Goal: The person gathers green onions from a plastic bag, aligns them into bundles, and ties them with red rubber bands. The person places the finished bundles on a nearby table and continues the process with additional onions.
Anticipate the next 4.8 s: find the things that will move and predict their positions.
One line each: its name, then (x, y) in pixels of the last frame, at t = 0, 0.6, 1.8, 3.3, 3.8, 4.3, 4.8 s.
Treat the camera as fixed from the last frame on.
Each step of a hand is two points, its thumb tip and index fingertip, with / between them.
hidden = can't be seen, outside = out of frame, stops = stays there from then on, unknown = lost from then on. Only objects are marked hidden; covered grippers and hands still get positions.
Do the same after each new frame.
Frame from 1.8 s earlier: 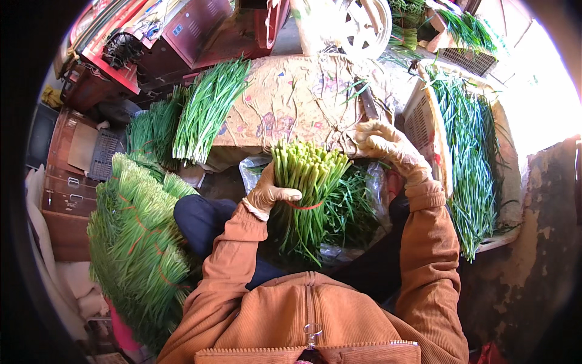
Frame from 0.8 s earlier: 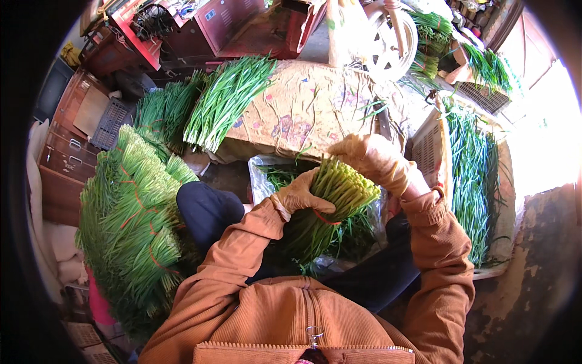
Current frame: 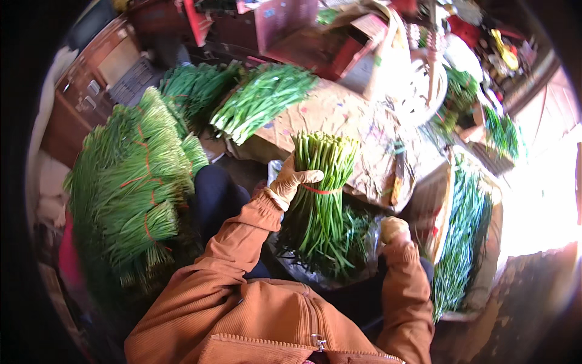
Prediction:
green onion bundle tied with red band: (321, 191) (315, 156) (191, 73) (139, 125) stops
left hand: (322, 174)/(325, 149) (325, 172)/(302, 92) (196, 65)/(185, 54) (294, 129)/(302, 109) (338, 233)/(351, 217) (422, 293)/(424, 284) (422, 299)/(417, 298)
right hand: (379, 211)/(381, 202) (324, 176)/(336, 143) (326, 126)/(317, 130) (345, 222)/(342, 220) (453, 255)/(453, 251) (448, 297)/(437, 311) (427, 305)/(432, 296)

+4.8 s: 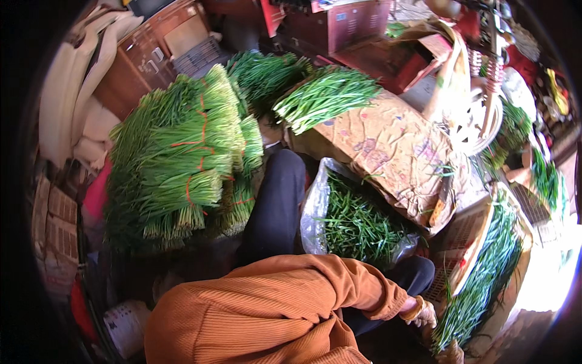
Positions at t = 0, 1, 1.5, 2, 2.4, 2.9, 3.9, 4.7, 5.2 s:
untied bunch of green onions: (464, 314) (466, 299) (464, 309) (463, 303) (469, 295) (463, 294) (464, 292) (462, 300) (463, 298)
left hand: (431, 326)/(427, 324) (436, 326)/(432, 322) (446, 322)/(432, 323) (454, 314)/(434, 324) (451, 298)/(449, 307) (446, 305)/(443, 309) (447, 292)/(447, 301) (440, 313)/(437, 314) (434, 313)/(432, 317)
right hand: (434, 335)/(441, 327) (430, 288)/(420, 289) (460, 331)/(441, 331) (443, 315)/(443, 321) (444, 300)/(451, 306) (476, 322)/(467, 325) (437, 330)/(429, 325) (439, 314)/(431, 311) (433, 320)/(429, 317)

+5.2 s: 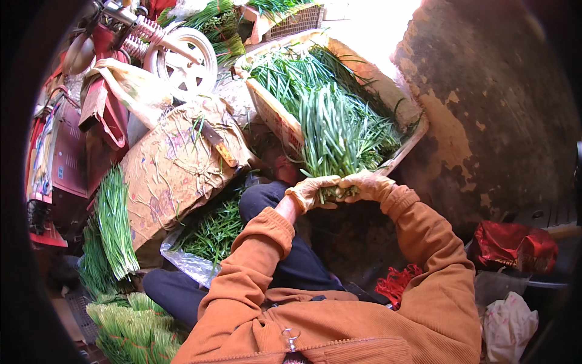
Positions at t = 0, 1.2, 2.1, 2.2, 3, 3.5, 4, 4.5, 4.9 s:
untied bunch of green onions: (329, 141) (247, 130) (170, 143) (160, 154) (195, 197) (178, 231) (151, 216) (157, 143) (121, 189)
left hand: (334, 180)/(339, 180) (253, 171)/(264, 168) (190, 202)/(191, 199) (156, 209)/(152, 201) (222, 266)/(180, 242) (198, 244)/(186, 232) (163, 225)/(156, 212) (171, 161)/(154, 135) (135, 177)/(131, 169)
right hand: (340, 183)/(337, 186) (370, 173)/(372, 176) (366, 166)/(357, 137) (309, 192)/(290, 162) (198, 214)/(189, 216) (196, 256)/(190, 231) (175, 256)/(164, 234) (164, 176)/(159, 154) (144, 208)/(130, 187)

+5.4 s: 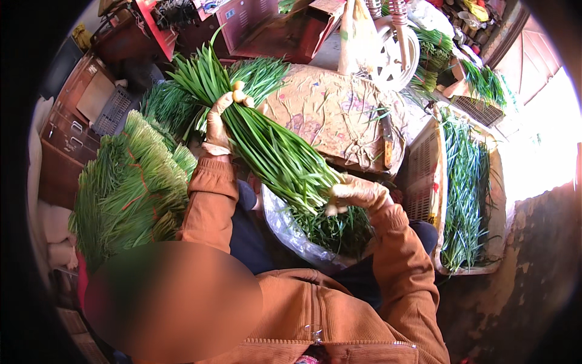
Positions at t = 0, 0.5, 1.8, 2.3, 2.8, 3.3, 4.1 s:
untied bunch of green onions: (259, 136) (239, 138) (272, 146) (253, 139) (255, 145) (259, 142) (259, 138)
left hand: (233, 96)/(241, 84) (218, 111)/(220, 107) (237, 114)/(239, 112) (210, 124)/(215, 120) (220, 122)/(224, 121) (216, 123)/(221, 122) (222, 123)/(226, 122)
right hand: (333, 187)/(317, 189) (346, 208)/(346, 187) (377, 177)/(374, 172) (342, 186)/(360, 153) (371, 177)/(362, 185) (354, 167)/(351, 153) (324, 156)/(326, 149)

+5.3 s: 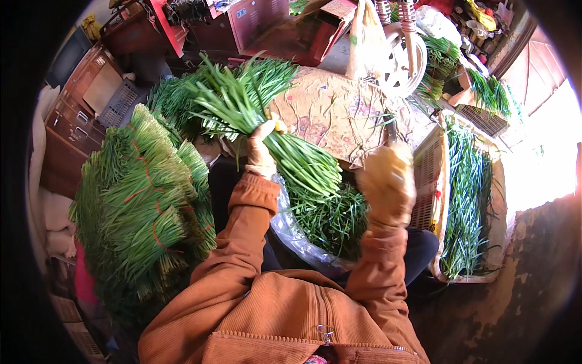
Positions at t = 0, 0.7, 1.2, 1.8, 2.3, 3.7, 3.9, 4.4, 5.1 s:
untied bunch of green onions: (271, 138) (285, 150) (271, 142) (277, 143) (260, 135) (269, 139) (258, 127) stops
left hand: (272, 120)/(274, 116) (241, 126)/(249, 122) (228, 123)/(233, 122) (234, 123)/(238, 121) (218, 122)/(222, 121) (228, 121)/(238, 113) (217, 122)/(227, 112) (220, 123)/(229, 113) (224, 124)/(233, 114)
right hand: (376, 162)/(371, 155) (372, 150)/(376, 138) (351, 161)/(352, 139) (359, 161)/(354, 146) (386, 185)/(384, 173) (337, 162)/(329, 156) (381, 167)/(371, 162) (337, 182)/(335, 160) (345, 177)/(349, 164)

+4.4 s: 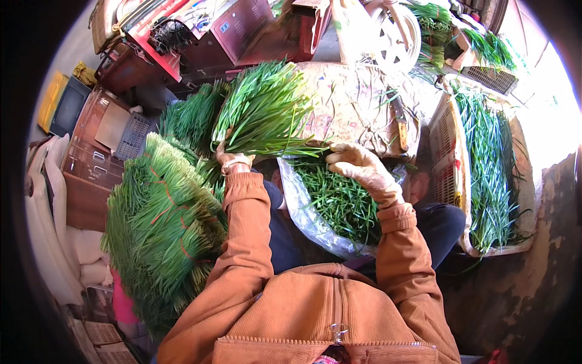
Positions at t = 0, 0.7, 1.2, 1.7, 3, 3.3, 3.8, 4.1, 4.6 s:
untied bunch of green onions: (256, 126) (258, 129) (261, 130) (269, 132) (255, 134) (256, 144) (264, 143) (268, 140) (264, 144)
left hand: (224, 135)/(231, 124) (228, 135)/(235, 125) (226, 142)/(236, 128) (230, 139)/(234, 129) (216, 138)/(219, 131) (215, 134)/(221, 127) (236, 134)/(240, 123) (244, 128)/(249, 118) (231, 132)/(235, 123)
right hand: (341, 168)/(336, 147) (349, 162)/(351, 148) (355, 155)/(353, 152) (345, 148)/(336, 142) (395, 163)/(396, 156) (359, 169)/(358, 143) (348, 173)/(351, 156) (328, 191)/(327, 174) (360, 215)/(357, 203)

